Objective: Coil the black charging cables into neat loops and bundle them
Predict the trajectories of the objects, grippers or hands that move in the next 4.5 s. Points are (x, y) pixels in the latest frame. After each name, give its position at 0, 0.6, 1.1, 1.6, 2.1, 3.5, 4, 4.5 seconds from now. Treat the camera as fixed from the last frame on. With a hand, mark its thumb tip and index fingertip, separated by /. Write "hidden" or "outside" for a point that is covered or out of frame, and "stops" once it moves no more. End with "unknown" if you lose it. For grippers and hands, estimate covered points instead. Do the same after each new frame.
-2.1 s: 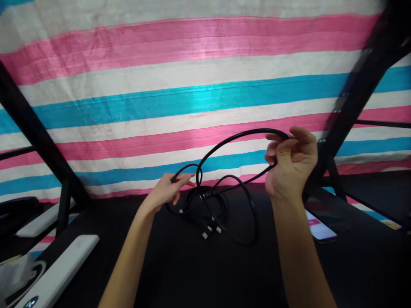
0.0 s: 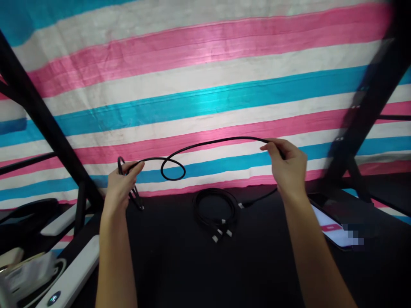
black charging cable: (183, 163) (194, 173) (208, 184) (173, 170) (195, 178) (209, 187) (208, 187) (208, 191)
left hand: (146, 163)/(141, 164) (164, 158)/(170, 158) (210, 178)/(204, 188) (126, 152)/(121, 185) (176, 163)/(164, 180) (204, 173)/(193, 159) (186, 160)/(178, 181) (188, 162)/(190, 178)
right hand: (268, 144)/(262, 141) (241, 151)/(236, 150) (215, 165)/(209, 164) (212, 166)/(210, 177) (227, 159)/(217, 164) (213, 169)/(202, 162) (216, 169)/(217, 165) (223, 156)/(220, 172)

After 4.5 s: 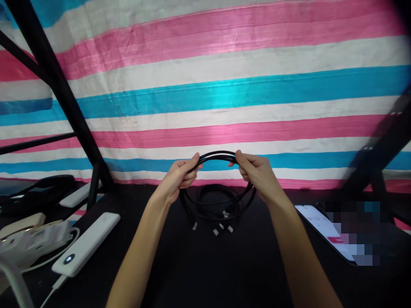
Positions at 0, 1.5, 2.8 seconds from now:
black charging cable: (217, 184) (213, 179) (206, 163)
left hand: (200, 152)/(200, 170) (192, 153)/(181, 177) (163, 137)/(160, 165)
right hand: (237, 150)/(231, 167) (236, 151)/(225, 159) (230, 149)/(243, 171)

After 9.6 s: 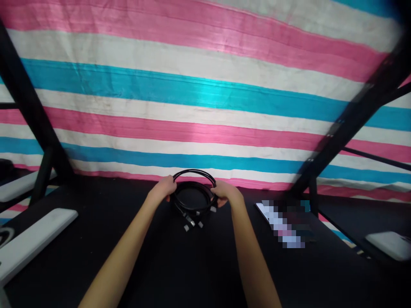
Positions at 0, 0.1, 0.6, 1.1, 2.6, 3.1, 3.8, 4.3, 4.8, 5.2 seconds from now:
black charging cable: (194, 190) (193, 192) (191, 198) stops
left hand: (175, 184)/(175, 187) (175, 187)/(174, 190) (176, 184)/(172, 191) (175, 188)/(171, 196) unknown
right hand: (212, 191)/(209, 195) (211, 194)/(208, 197) (208, 191)/(213, 195) (209, 197)/(214, 209) (204, 191)/(204, 182) unknown

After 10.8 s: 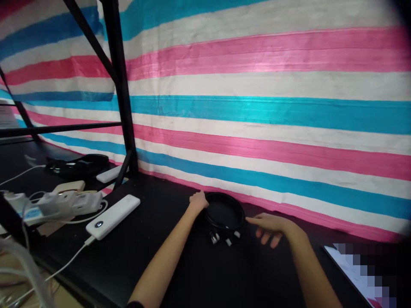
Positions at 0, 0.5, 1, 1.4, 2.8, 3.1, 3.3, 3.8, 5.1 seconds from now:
black charging cable: (223, 212) (188, 203) (170, 194) (174, 194) (160, 190) (145, 166) (160, 146) (251, 167) (252, 156)
bundle of coiled black cables: (222, 217) (189, 207) (177, 198) (185, 195) stops
left hand: (208, 202)/(203, 197) (175, 191)/(171, 190) (160, 184)/(155, 182) (183, 183)/(175, 182) (182, 184)/(177, 184) (154, 148)/(156, 155) (151, 131)/(161, 141) (256, 163)/(255, 178) (221, 150)/(226, 164)
right hand: (245, 217)/(250, 223) (258, 219)/(261, 224) (257, 220)/(260, 225) (256, 221)/(258, 225) (257, 219)/(260, 225) (258, 217)/(260, 223) (255, 212)/(253, 212) (243, 181)/(232, 177) (240, 174)/(244, 174)

